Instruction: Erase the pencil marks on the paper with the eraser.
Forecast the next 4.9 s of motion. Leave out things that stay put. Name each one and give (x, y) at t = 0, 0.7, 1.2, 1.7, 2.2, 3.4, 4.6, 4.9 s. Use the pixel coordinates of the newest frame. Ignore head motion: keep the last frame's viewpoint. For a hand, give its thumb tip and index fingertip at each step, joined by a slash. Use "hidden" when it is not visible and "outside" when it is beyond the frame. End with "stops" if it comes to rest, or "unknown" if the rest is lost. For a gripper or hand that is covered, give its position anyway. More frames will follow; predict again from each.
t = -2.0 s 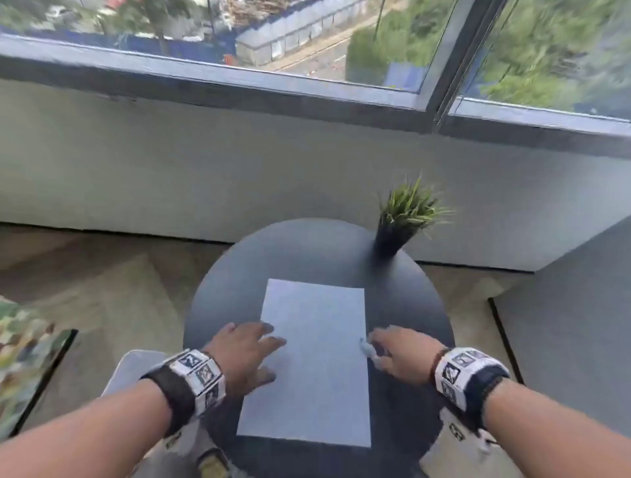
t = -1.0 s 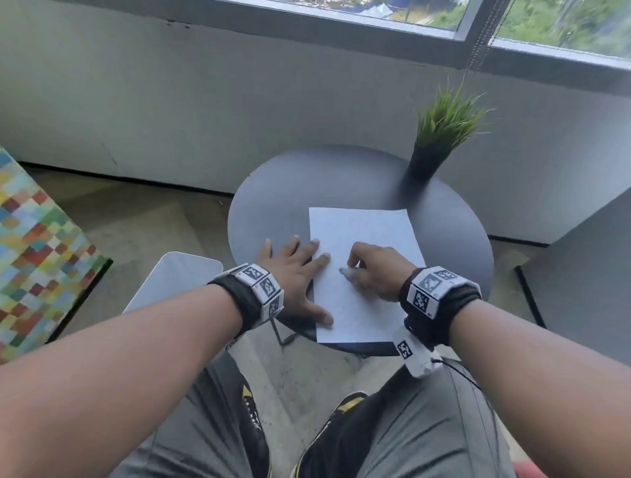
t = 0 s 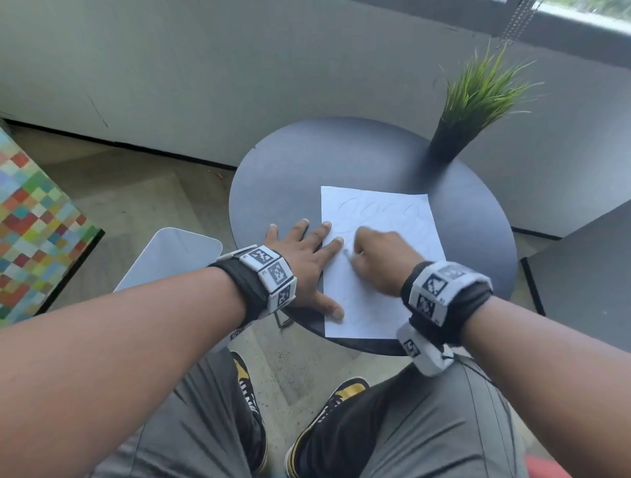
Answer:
small white eraser: (349, 254) (344, 279) (368, 253) (338, 296) (370, 266) (347, 303) (382, 274) (373, 310)
left hand: (347, 313)/(341, 235) (347, 315)/(350, 242) (344, 322)/(353, 242) (340, 326)/(353, 241) (339, 330)/(350, 248) (336, 334)/(356, 252) (355, 326)/(363, 252) (356, 327)/(371, 255)
right hand: (349, 249)/(357, 251) (342, 280)/(345, 280) (367, 251)/(378, 252) (337, 292)/(350, 290) (369, 262)/(382, 263) (357, 301)/(352, 298) (382, 271)/(392, 275) (372, 304)/(378, 306)

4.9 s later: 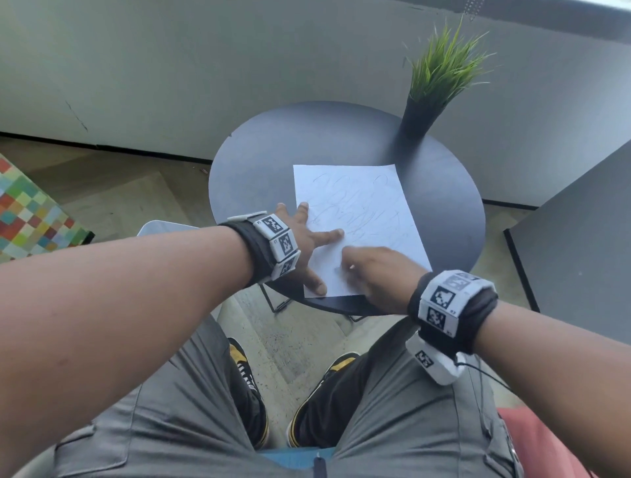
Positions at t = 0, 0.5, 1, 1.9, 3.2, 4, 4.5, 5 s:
white sheet of paper with pencil marks: (357, 227) (348, 223) (347, 222) (346, 221) (345, 224) stops
small white eraser: (348, 275) (330, 280) (351, 250) (367, 238) (364, 246) (334, 277) (375, 249) (342, 283)
left hand: (333, 292)/(345, 227) (333, 292)/(338, 222) (334, 293)/(337, 221) (332, 295)/(340, 222) (331, 297)/(352, 230) (326, 298)/(352, 229) (332, 302)/(365, 235) (331, 302)/(364, 235)
right hand: (347, 270)/(353, 271) (332, 279)/(342, 277) (353, 251)/(361, 250) (367, 233)/(380, 236) (368, 246)/(372, 244) (338, 275)/(341, 271) (377, 248)/(385, 249) (348, 283)/(354, 281)

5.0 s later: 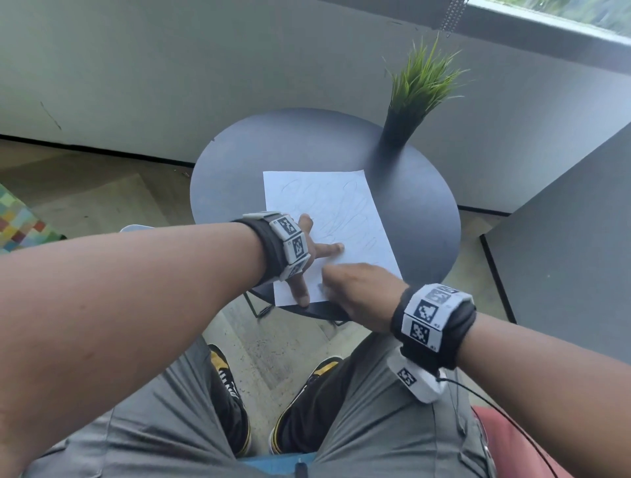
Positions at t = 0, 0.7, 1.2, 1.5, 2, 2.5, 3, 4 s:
white sheet of paper with pencil marks: (326, 233) (327, 231) (327, 233) (327, 233) (323, 234) (298, 237) (296, 238) (293, 238)
small white eraser: (324, 289) (372, 257) (345, 285) (347, 285) (371, 266) (344, 287) (384, 260) (355, 246)
left hand: (313, 307)/(346, 241) (339, 294)/(341, 245) (331, 298)/(356, 243) (332, 299)/(358, 244) (334, 299)/(358, 241) (338, 291)/(344, 233) (340, 292)/(343, 234) (333, 297)/(350, 229)
right hand: (329, 288)/(336, 287) (373, 255)/(383, 259) (350, 282)/(354, 281) (355, 285)/(354, 282) (373, 261)/(385, 264) (356, 292)/(359, 288) (391, 259)/(395, 260) (351, 244)/(358, 241)

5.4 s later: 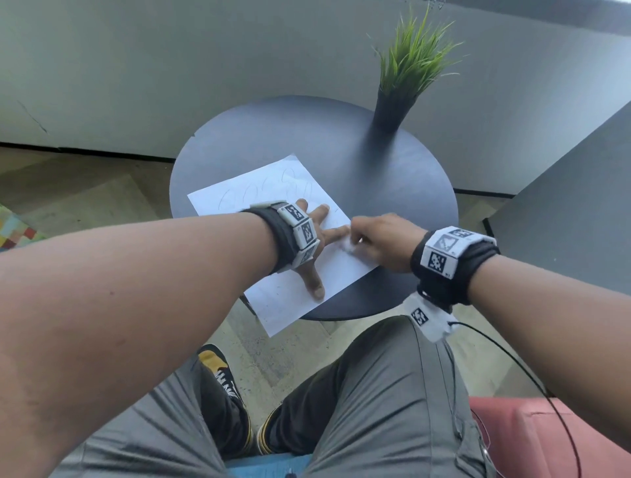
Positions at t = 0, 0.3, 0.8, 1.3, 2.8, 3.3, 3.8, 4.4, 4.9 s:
white sheet of paper with pencil marks: (279, 236) (280, 235) (280, 236) (279, 236) (290, 241) stops
small white eraser: (348, 247) (354, 257) (344, 271) (351, 240) (345, 235) (325, 261) (345, 240) (354, 243) (306, 257)
left hand: (324, 300)/(354, 226) (327, 302)/(362, 229) (327, 304)/(362, 230) (321, 302)/(351, 224) (319, 300)/(336, 221) (319, 301)/(337, 221) (319, 301)/(336, 219) (300, 292)/(306, 218) (302, 299)/(306, 217)
right hand: (346, 247)/(356, 244) (354, 255)/(359, 250) (342, 269)/(351, 267) (346, 236)/(358, 235) (340, 233)/(352, 233) (327, 257)/(334, 253) (345, 241)/(354, 238) (349, 239)/(363, 241) (310, 254)/(314, 251)

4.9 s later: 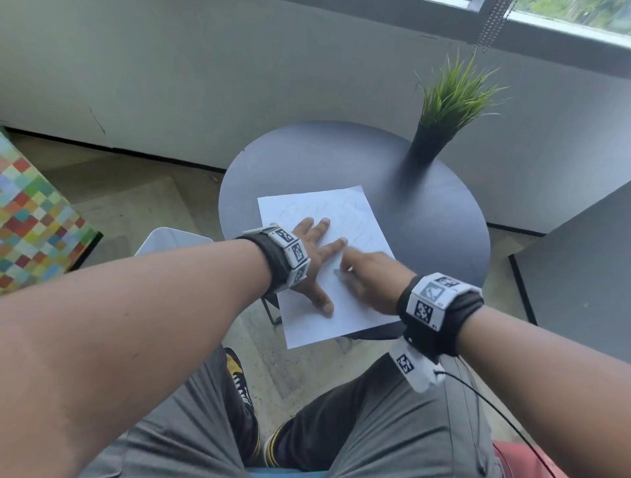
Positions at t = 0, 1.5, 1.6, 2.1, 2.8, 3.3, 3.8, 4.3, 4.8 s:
white sheet of paper with pencil marks: (331, 258) (328, 259) (328, 260) (325, 268) (321, 276) stops
small white eraser: (340, 274) (355, 269) (346, 292) (369, 272) (360, 250) (325, 284) (356, 247) (348, 268) (358, 259)
left hand: (334, 313)/(343, 235) (331, 315)/(343, 235) (330, 316)/(342, 236) (333, 301)/(339, 251) (327, 312)/(346, 235) (327, 312)/(345, 235) (328, 311)/(347, 234) (329, 312)/(352, 234) (334, 314)/(354, 233)
right hand: (345, 271)/(348, 269) (353, 267)/(365, 267) (341, 285)/(345, 275) (367, 271)/(378, 270) (354, 246)/(363, 245) (325, 281)/(323, 275) (356, 244)/(364, 243) (349, 261)/(354, 258) (356, 257)/(365, 256)

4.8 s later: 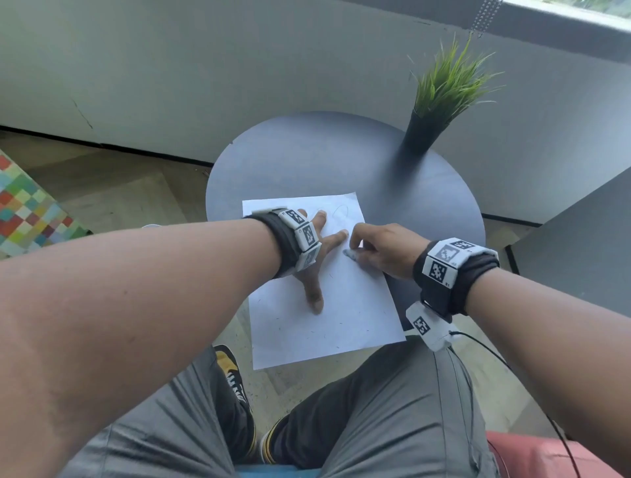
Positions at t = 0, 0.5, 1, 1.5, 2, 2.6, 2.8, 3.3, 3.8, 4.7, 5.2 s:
small white eraser: (350, 253) (363, 238) (359, 245) (354, 278) (373, 251) (374, 247) (370, 278) (365, 274) (368, 260) (359, 252) (321, 266)
left hand: (326, 310)/(346, 226) (342, 307)/(353, 227) (345, 309)/(356, 225) (345, 310)/(356, 226) (346, 311)/(365, 231) (348, 312)/(365, 231) (353, 307)/(362, 233) (351, 302)/(366, 228) (347, 307)/(365, 229) (314, 304)/(327, 227) (322, 306)/(329, 228)
right hand: (347, 252)/(357, 250) (363, 237)/(371, 236) (360, 242)/(365, 241) (356, 274)/(360, 274) (369, 252)/(382, 251) (371, 244)/(383, 244) (368, 277)/(376, 273) (364, 274)/(374, 270) (366, 261)/(381, 259) (356, 247)/(372, 247) (321, 264)/(329, 261)

